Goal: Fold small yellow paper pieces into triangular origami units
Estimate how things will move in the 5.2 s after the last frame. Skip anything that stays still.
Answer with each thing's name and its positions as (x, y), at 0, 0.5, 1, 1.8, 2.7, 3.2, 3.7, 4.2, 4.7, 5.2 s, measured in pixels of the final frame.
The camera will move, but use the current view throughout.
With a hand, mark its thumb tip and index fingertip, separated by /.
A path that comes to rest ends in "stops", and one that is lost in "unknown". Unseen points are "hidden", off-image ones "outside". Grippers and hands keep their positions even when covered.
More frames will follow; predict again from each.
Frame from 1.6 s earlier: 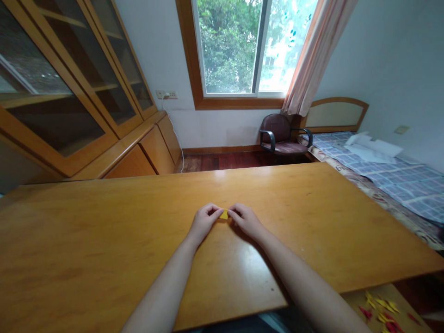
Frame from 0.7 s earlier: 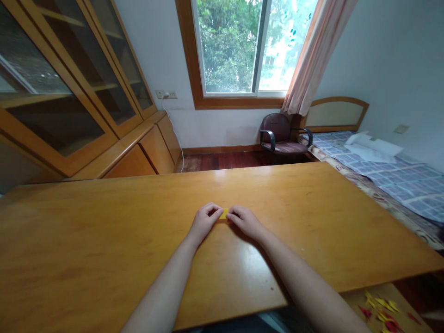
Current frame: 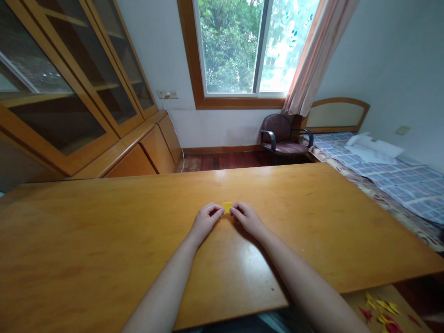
left hand: (223, 210)/(223, 215) (222, 209)/(223, 213) (223, 210)/(224, 214) (221, 208)/(222, 212) (223, 210)/(223, 206) stops
right hand: (231, 209)/(231, 215) (230, 211)/(231, 217) (231, 211)/(230, 215) (232, 210)/(231, 217) (230, 214)/(228, 219) (229, 214)/(228, 218) (229, 214)/(229, 205) (230, 214)/(229, 215) stops

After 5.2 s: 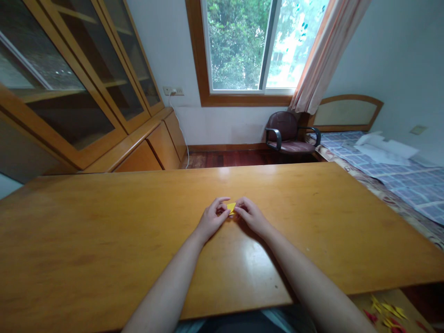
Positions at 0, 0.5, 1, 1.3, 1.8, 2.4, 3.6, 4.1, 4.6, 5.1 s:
left hand: (229, 211)/(230, 200) (229, 210)/(229, 200) (229, 209)/(229, 212) (228, 207)/(229, 211) (230, 211)/(231, 214) (230, 210)/(231, 208) (228, 209)/(228, 206) stops

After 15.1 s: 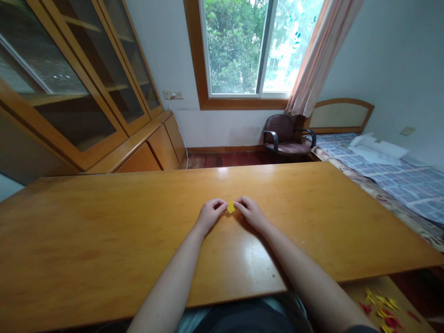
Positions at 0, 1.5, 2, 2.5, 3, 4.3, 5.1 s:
left hand: (227, 205)/(228, 208) (227, 205)/(227, 208) (227, 204)/(226, 208) (226, 203)/(227, 207) (225, 202)/(225, 205) (226, 203)/(226, 208) (229, 207)/(228, 199)

